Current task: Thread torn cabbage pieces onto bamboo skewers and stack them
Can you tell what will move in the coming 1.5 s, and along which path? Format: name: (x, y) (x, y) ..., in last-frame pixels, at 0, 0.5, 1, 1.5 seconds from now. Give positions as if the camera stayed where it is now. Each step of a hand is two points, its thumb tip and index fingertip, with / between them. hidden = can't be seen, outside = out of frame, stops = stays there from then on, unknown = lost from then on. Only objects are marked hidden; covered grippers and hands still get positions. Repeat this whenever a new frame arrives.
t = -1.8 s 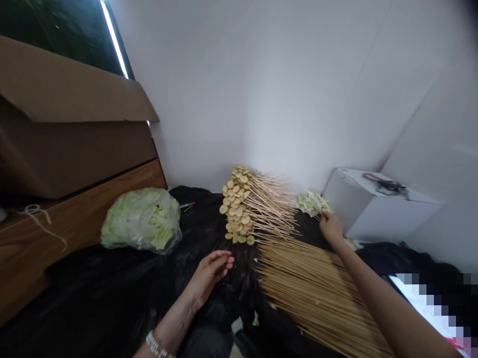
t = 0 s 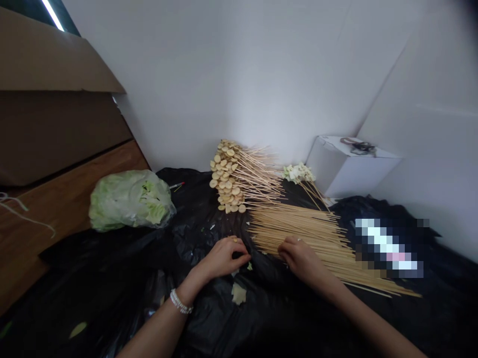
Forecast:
bamboo skewer: hidden (280, 252) (243, 230) (240, 240)
left hand: (252, 257)/(251, 262) (251, 258)/(251, 261) (251, 259)/(251, 261) (225, 247)/(234, 242)
right hand: (283, 250)/(281, 257) (282, 247)/(282, 253) (251, 235)/(247, 237) (248, 243)/(240, 242)

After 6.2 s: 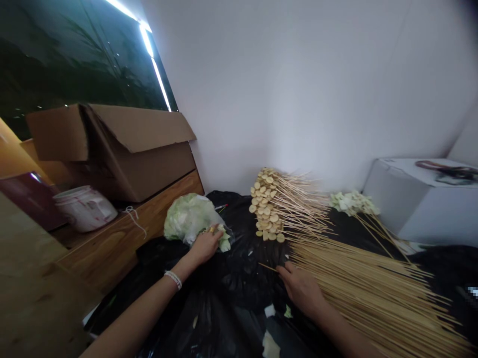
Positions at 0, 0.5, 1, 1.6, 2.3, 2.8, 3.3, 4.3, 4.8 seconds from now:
bamboo skewer: (278, 271) (278, 271) (278, 271) (277, 270) (290, 259) (290, 257) (289, 258) (287, 262) (294, 237)
white cabbage piece: hidden hidden hidden hidden (264, 254) (264, 254) (264, 255) (264, 252) (259, 239)
handful of green cabbage pieces: (223, 241) (223, 241) (220, 237) (220, 239) (252, 283) stops
left hand: (216, 241)/(222, 235) (226, 252)/(226, 233) (222, 244)/(221, 235) (226, 252)/(226, 239) (252, 241)/(257, 242) (256, 255)/(270, 249) (254, 256)/(263, 259) (264, 261)/(267, 256) (257, 247)/(260, 242)
right hand: (284, 276)/(277, 272) (284, 276)/(277, 272) (285, 275)/(278, 272) (285, 275)/(278, 272) (301, 267)/(289, 257) (302, 268)/(289, 256) (300, 267)/(289, 257) (295, 267)/(286, 260) (300, 242)/(292, 238)

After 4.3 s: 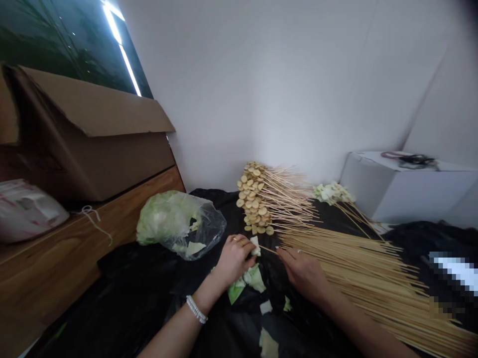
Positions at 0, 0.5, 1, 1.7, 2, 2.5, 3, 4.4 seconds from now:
bamboo skewer: (278, 254) (286, 225) (281, 233) (275, 245) (267, 247) (269, 247) (276, 244) (272, 242)
white cabbage piece: (255, 246) (249, 232) (254, 232) (262, 240) (258, 244) (257, 245) (265, 239) (265, 240)
left hand: (255, 256)/(257, 250) (247, 241)/(250, 235) (250, 245)/(253, 237) (257, 250)/(260, 244) (260, 256)/(257, 247) (255, 249)/(256, 245) (242, 232)/(240, 236) (258, 250)/(252, 234)
right hand: (286, 258)/(277, 252) (292, 229)/(283, 227) unknown

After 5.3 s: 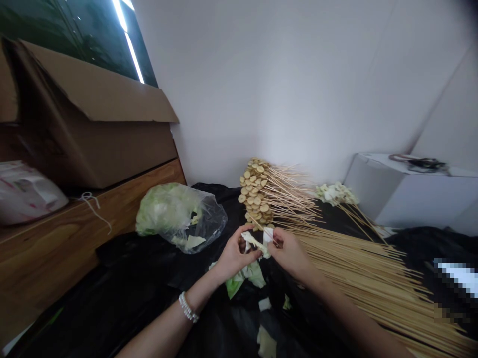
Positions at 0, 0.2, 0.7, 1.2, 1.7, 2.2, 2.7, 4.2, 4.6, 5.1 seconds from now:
bamboo skewer: (275, 240) (273, 237) (277, 241) (273, 239) (266, 239) (262, 234) (266, 240) (263, 242) (264, 243) (264, 246)
white cabbage piece: (268, 237) (266, 234) (269, 241) (266, 238) (259, 239) (240, 229) (257, 245) (239, 230) (241, 232) (242, 236)
small white cabbage piece: (249, 238) (248, 236) (242, 232) (247, 239) (248, 242) stops
left hand: (265, 254)/(257, 228) (263, 251)/(254, 226) (250, 233)/(245, 219) (253, 245)/(251, 224) (255, 241)/(255, 233) (245, 226)/(241, 228) (260, 248)/(259, 235) (238, 227)/(234, 226) (241, 230)/(238, 229) (245, 234)/(242, 233)
right hand: (268, 244)/(265, 241) (266, 243)/(262, 241) (270, 246)/(269, 251) (268, 241)/(268, 248) (265, 242)/(263, 245) (263, 237)/(262, 244) (265, 242)/(264, 246) (267, 245)/(265, 247) (269, 250)/(267, 249) (272, 252)/(267, 254)

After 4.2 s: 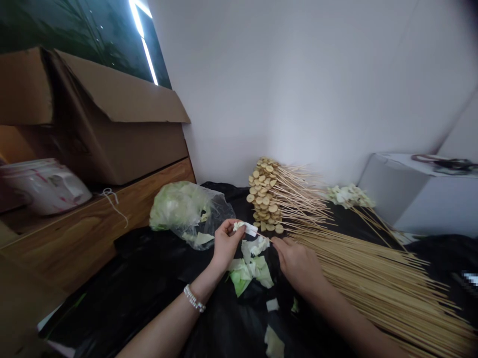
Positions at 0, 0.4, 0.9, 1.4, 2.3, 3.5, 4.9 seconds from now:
white cabbage piece: (247, 229) (249, 230) (251, 234) (255, 236) (256, 235) (247, 230) (260, 225)
left hand: (247, 226)/(242, 224) (249, 229)/(246, 228) (253, 233)/(251, 232) (255, 234)/(250, 230) (250, 225)/(249, 224) (249, 227)/(245, 219) (251, 249)/(255, 241)
right hand: (276, 246)/(273, 247) (278, 250)/(275, 249) (280, 253)/(275, 255) (275, 251)/(268, 248) (277, 248)/(265, 242) (274, 246)/(271, 252) (279, 240)/(273, 243)

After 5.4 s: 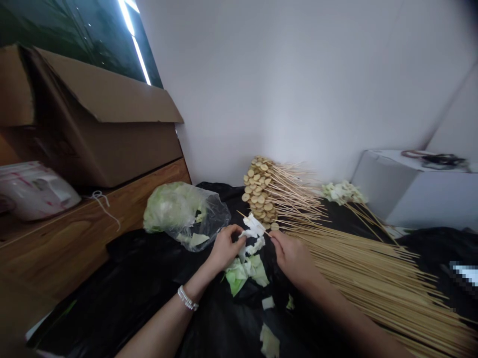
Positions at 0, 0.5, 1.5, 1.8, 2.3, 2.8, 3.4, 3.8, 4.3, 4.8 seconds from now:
bamboo skewer: (269, 235) (267, 237) (265, 241) (265, 242) (266, 242) (264, 242) (263, 245) (262, 243) (262, 244) (266, 241)
white cabbage piece: (255, 224) (253, 227) (249, 231) (251, 233) (252, 233) (249, 234) (249, 236) (249, 235) (249, 236) (255, 236)
small white cabbage piece: (248, 234) (231, 221) (228, 218) (231, 221) (236, 222) (234, 223) (235, 224) (234, 224) (235, 226) (243, 229)
left hand: (246, 236)/(246, 236) (236, 221)/(230, 222) (229, 218)/(225, 219) (233, 220)/(228, 221) (239, 224)/(234, 223) (232, 218)/(231, 221) (232, 220)/(231, 221) (230, 218)/(233, 217) (230, 220)/(230, 219) (238, 223)/(237, 221)
right hand: (274, 238)/(269, 241) (272, 240)/(266, 244) (272, 248)/(264, 250) (272, 248)/(266, 251) (271, 248)/(266, 249) (270, 247)/(259, 248) (272, 253)/(256, 248) (272, 252)/(257, 250) (271, 252)/(257, 252) (275, 248)/(265, 243)

